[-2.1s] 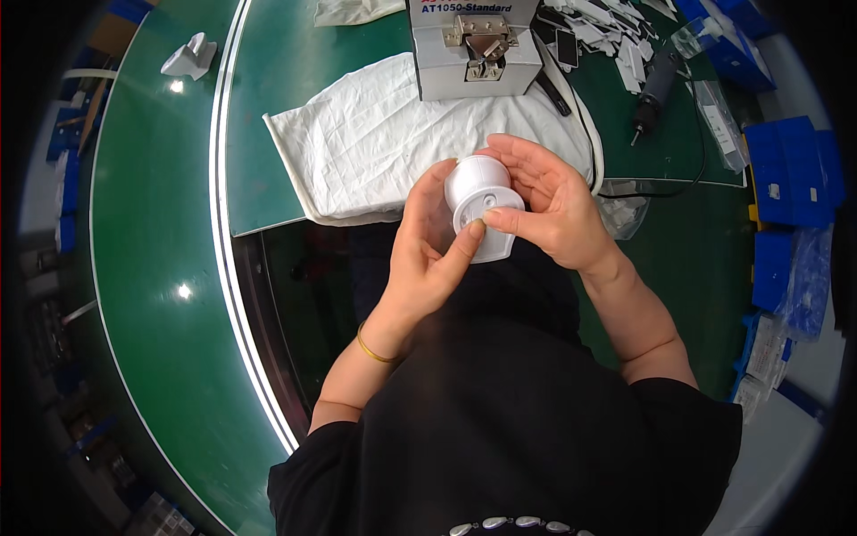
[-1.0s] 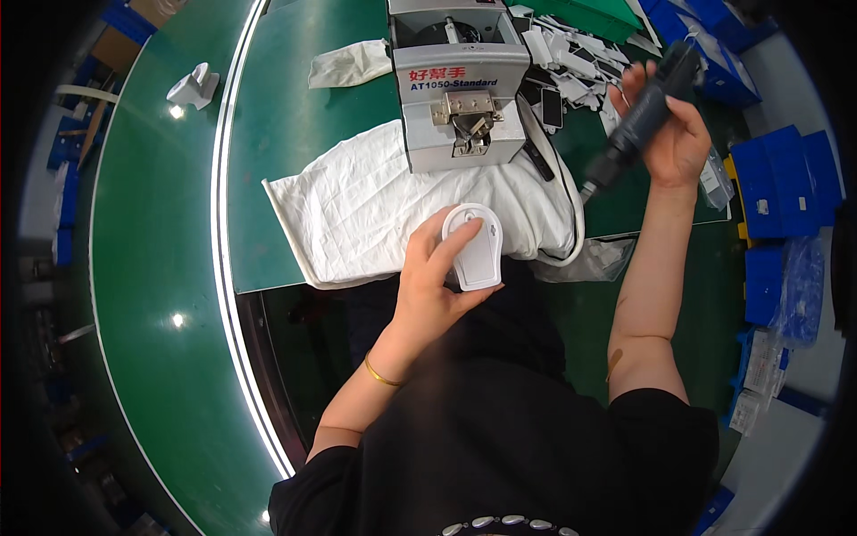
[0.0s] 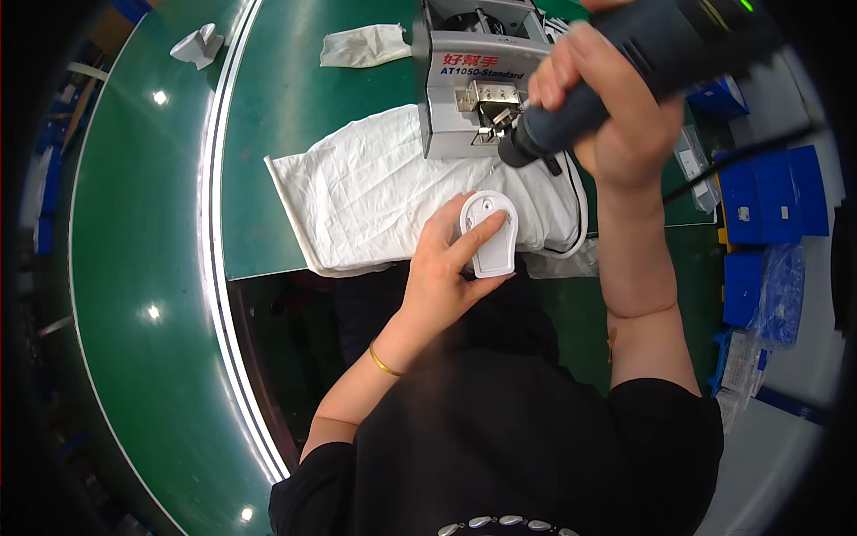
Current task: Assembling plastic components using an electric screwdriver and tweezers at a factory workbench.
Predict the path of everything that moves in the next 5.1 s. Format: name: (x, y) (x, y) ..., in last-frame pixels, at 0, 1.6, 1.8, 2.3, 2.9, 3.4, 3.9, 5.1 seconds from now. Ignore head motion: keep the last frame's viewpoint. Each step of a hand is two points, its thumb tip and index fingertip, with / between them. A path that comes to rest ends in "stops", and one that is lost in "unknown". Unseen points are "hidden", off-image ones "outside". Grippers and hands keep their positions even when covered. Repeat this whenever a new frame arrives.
dark electric screwdriver: (623, 74) (604, 104) (624, 104) (698, 67) (646, 22) (661, 177) (595, 170) (652, 138)
white plastic housing: (489, 233) (494, 233) (486, 233) (491, 233) (489, 233) (491, 234) (490, 233) (468, 237)
left hand: (499, 273)/(503, 218) (502, 273)/(512, 221) (496, 274)/(503, 222) (501, 275)/(509, 224) (500, 272)/(506, 222) (497, 273)/(505, 221) (500, 273)/(506, 219) (423, 264)/(448, 239)
right hand: (569, 35)/(576, 3) (648, 116)/(638, 43) (624, 56)/(623, 21) (694, 32)/outside (551, 28)/outside (564, 155)/(583, 78) (544, 145)/(564, 78) (630, 119)/(637, 116)

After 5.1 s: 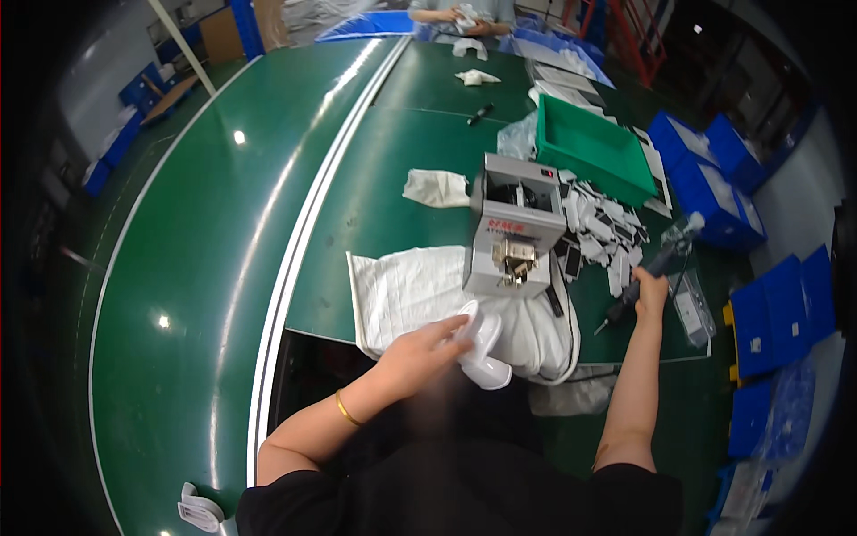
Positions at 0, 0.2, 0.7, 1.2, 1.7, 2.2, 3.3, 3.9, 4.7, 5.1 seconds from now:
white plastic housing: (482, 346) (384, 250) (268, 199) (283, 168) stops
white plastic housing: (200, 509) (200, 509) (200, 509) (197, 507) (437, 367) (496, 359) (483, 354) (488, 363) (500, 367) (500, 349)
white battery cover: hidden hidden hidden hidden hidden hidden (597, 268) (493, 373) (500, 374) (502, 354)
left hand: (444, 363)/(467, 346) (368, 274)/(356, 245) (279, 224)/(252, 219) (195, 475)/(182, 474) (410, 350)/(424, 324) (503, 399)/(494, 323) (491, 389)/(477, 322) (498, 397)/(485, 327) (509, 398)/(494, 319) (502, 380)/(491, 313)
right hand: (634, 267)/(641, 263) (635, 273)/(638, 272) (641, 261)/(657, 254) (505, 293)/(506, 290) (439, 394)/(454, 348) (585, 275)/(571, 244) (599, 273)/(602, 247) (503, 365)/(505, 337) (512, 356)/(522, 312) (634, 272)/(656, 270)

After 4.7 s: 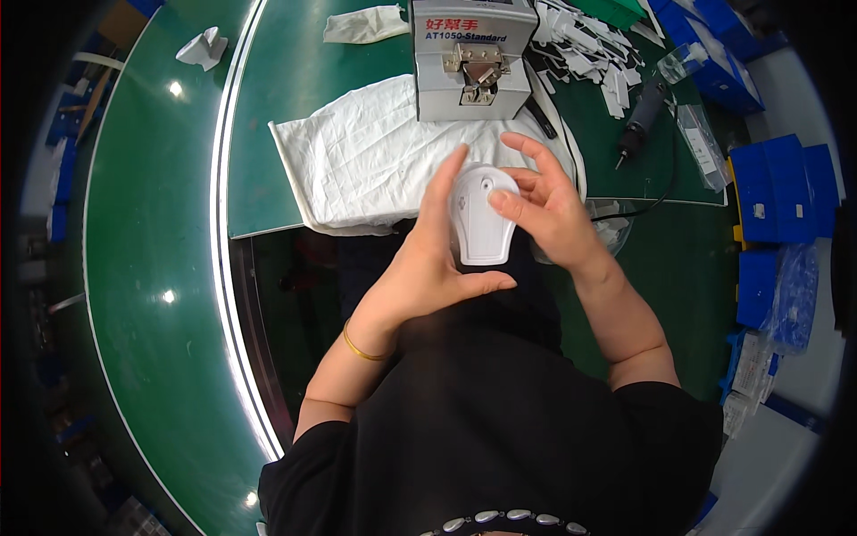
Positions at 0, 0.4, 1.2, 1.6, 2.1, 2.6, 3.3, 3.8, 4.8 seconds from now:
dark electric screwdriver: (644, 115) (644, 117) outside outside (563, 23) (538, 22) (564, 17) (665, 88) (644, 104)
white plastic housing: (483, 216) (479, 191) (477, 188) (479, 187) (481, 186) (484, 186) (479, 181) (482, 189) (162, 139)
white battery cover: (485, 225) (484, 199) (485, 201) (487, 198) (490, 197) (491, 196) (486, 193) hidden hidden
left hand: (503, 257)/(460, 151) (491, 233)/(457, 147) (484, 234)/(489, 168) (488, 235)/(499, 175) (489, 231)/(498, 173) (492, 231)/(500, 171) (491, 225)/(499, 166) (467, 232)/(510, 212) (202, 140)/(185, 150)
right hand: (497, 199)/(499, 141) (631, 100)/(656, 101) outside outside (525, 39)/outside (500, 47)/outside (488, 52)/(504, 2) (636, 63)/(654, 75) (649, 99)/(661, 92)

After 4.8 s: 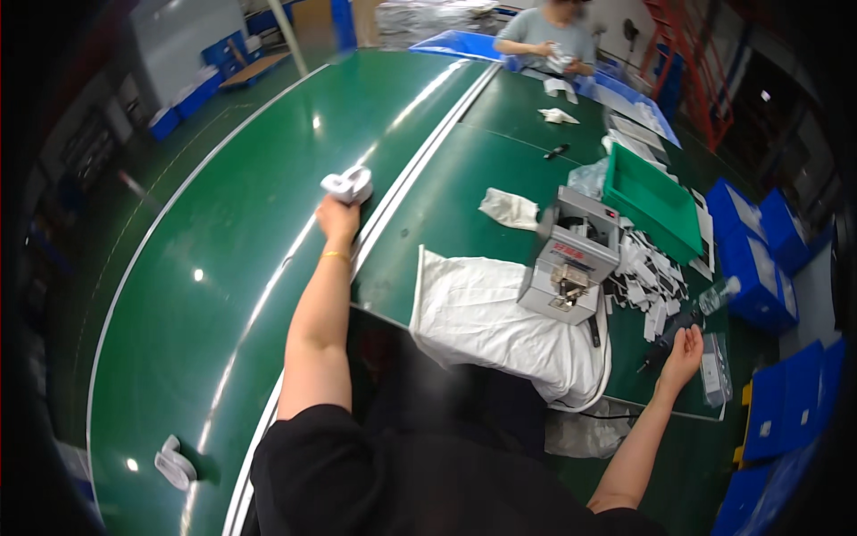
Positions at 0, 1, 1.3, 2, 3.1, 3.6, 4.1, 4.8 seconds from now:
white plastic housing: (347, 185) (398, 137) stops
white plastic housing: (174, 464) (257, 354) (536, 369) (525, 365) (521, 383) (520, 383) (528, 374) (524, 376)
white battery cover: hidden hidden hidden (634, 294) (525, 387) (519, 390) (519, 389) (513, 384)
left hand: (354, 203)/(337, 198) (232, 340)/(234, 326) (490, 345)/(519, 356) (528, 402)/(519, 323) (521, 414)/(527, 348) (523, 415)/(524, 349) (517, 384)/(518, 335) (511, 386)/(511, 333)
right hand: (681, 331)/(693, 326) (471, 386)/(478, 365) (496, 398)/(539, 361) (622, 297)/(634, 286) (536, 380)/(536, 366) (530, 384)/(543, 352) (527, 382)/(556, 335) (513, 390)/(543, 339)

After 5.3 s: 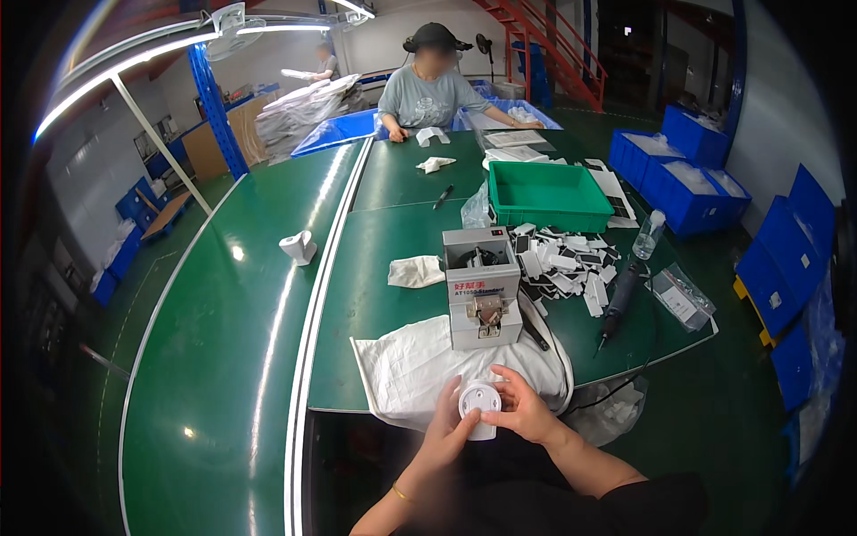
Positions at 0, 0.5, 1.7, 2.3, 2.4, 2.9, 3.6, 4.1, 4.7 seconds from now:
dark electric screwdriver: (621, 297) (621, 297) (619, 298) (577, 245) (536, 236) (503, 237) (507, 303) (499, 306) (493, 304)
white battery cover: (479, 415) (485, 413) hidden (487, 403) stops
left hand: (477, 414)/(458, 377) (497, 443)/(471, 379) unknown
right hand: (483, 418)/(492, 368) (488, 410)/(495, 367) (611, 293)/(631, 286) (579, 254)/(579, 209) (527, 252)/(536, 199) (483, 256)/(492, 212) (491, 319)/(497, 283) (478, 329)/(488, 296) (476, 322)/(485, 290)

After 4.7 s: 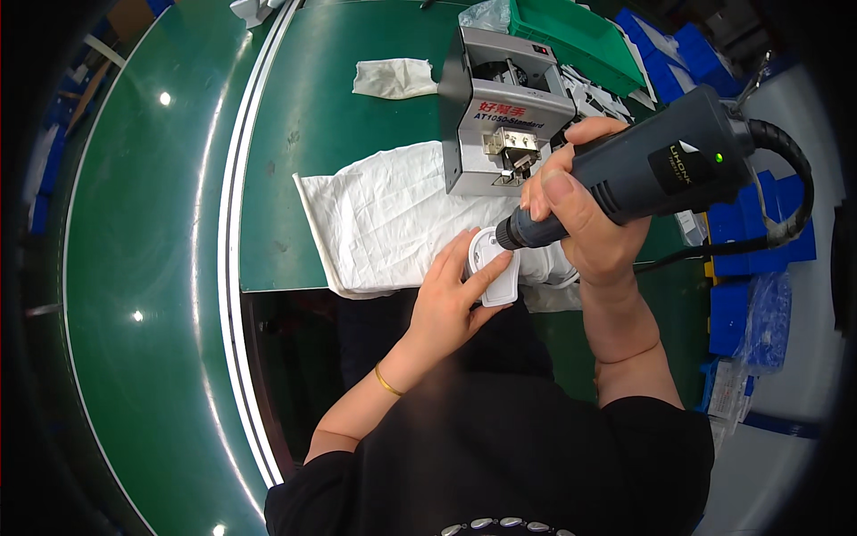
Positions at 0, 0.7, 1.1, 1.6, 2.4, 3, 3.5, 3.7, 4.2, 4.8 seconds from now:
dark electric screwdriver: (627, 174) (669, 164) (633, 183) (625, 177) (646, 181) stops
white plastic housing: (494, 267) (514, 297) (536, 297) (543, 306) (586, 358) (326, 244) (194, 144) (184, 151) (183, 125) (183, 125)
white battery cover: (498, 277) (490, 275) (490, 266) (482, 271) hidden hidden hidden hidden hidden hidden
left hand: (502, 300)/(511, 254) (498, 300)/(489, 238) (499, 293)/(491, 228) (491, 299)/(461, 225) (490, 310)/(417, 222) (301, 241)/(284, 219) (218, 156)/(194, 166) (209, 160)/(174, 172) (368, 192)/(359, 165) (369, 195)/(356, 167)
right hand: (547, 179)/(569, 130) (650, 138)/(653, 119) (625, 164)/(630, 165) (625, 159)/(629, 158) (501, 328)/(504, 280) (415, 254)/(427, 202) (411, 249)/(415, 229) stops

